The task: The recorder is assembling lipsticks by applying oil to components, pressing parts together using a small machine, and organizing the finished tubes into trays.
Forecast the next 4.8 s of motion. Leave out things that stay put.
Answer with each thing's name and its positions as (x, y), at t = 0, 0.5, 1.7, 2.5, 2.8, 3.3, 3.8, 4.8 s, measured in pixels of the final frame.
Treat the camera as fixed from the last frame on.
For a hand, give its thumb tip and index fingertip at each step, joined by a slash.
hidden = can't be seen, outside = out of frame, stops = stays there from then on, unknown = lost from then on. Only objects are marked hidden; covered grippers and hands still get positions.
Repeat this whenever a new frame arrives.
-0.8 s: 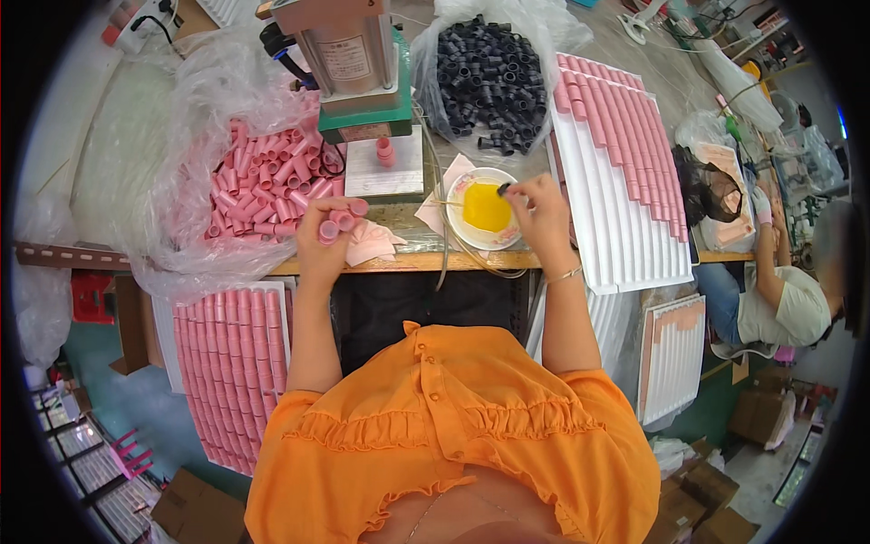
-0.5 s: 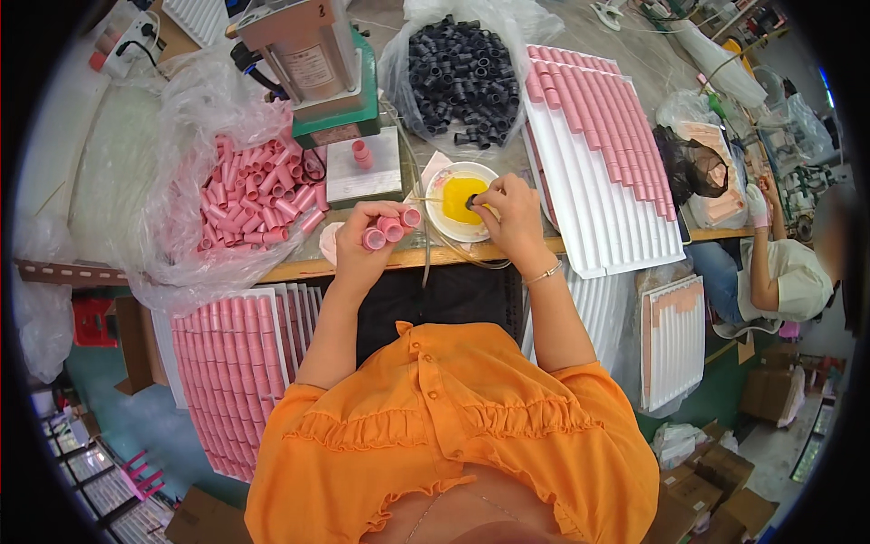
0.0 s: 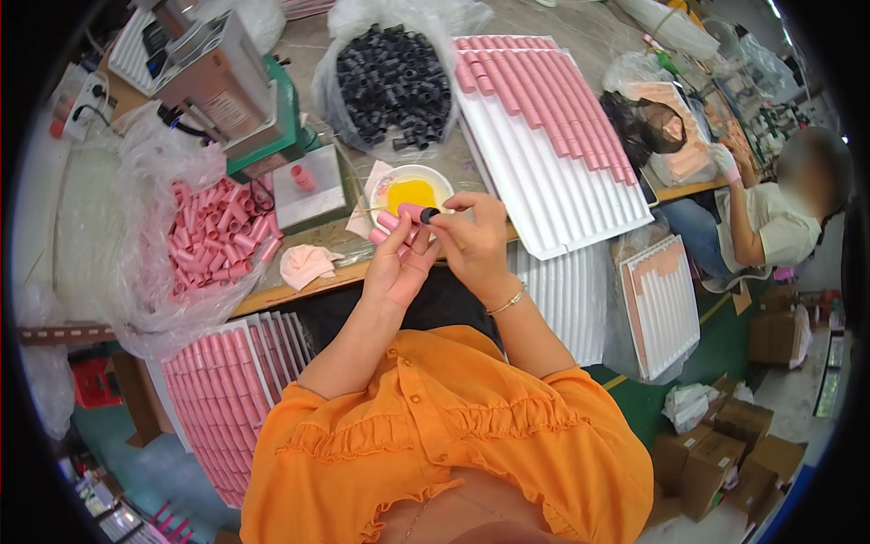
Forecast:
bunch of pink lipstick tubes: (396, 226) (375, 217) (276, 197) (307, 400) (302, 496) (300, 468) (307, 477) (300, 482)
pink lipstick tube: hidden hidden (311, 176) (299, 184) (299, 184) (299, 184) (299, 184) (322, 149)
pink lipstick tube: hidden hidden hidden (320, 370) (281, 449) (277, 456) (277, 464) (278, 465)
left hand: (401, 214)/(405, 207) (391, 206)/(390, 199) (291, 195)/(272, 187) (324, 400)/(303, 388) (316, 489)/(296, 488) (307, 466)/(290, 466) (312, 471)/(294, 472) (308, 483)/(295, 490)
right hand: (434, 230)/(438, 221) (555, 152)/(573, 149) (318, 191)/(322, 169) (323, 365)/(317, 359) (288, 442)/(275, 444) (276, 446)/(262, 453) (276, 450)/(266, 454) (316, 147)/(317, 128)

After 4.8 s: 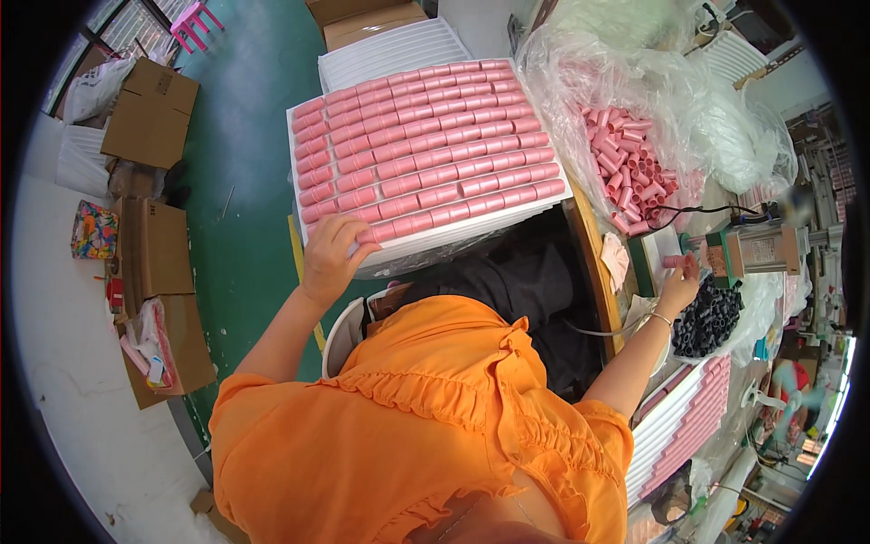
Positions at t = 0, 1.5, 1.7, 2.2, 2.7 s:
empty white grooved tray: (562, 456) (562, 456) (562, 456) (524, 455) (531, 493)
left hand: (370, 243)/(364, 227) (318, 244)/(314, 229) (311, 228)/(304, 212) (434, 190)/(424, 181) (591, 392)/(569, 386)
right hand: (680, 258)/(690, 256) (535, 364)/(533, 374) (545, 400)/(538, 411) (505, 419)/(512, 424) (504, 509)/(511, 504)

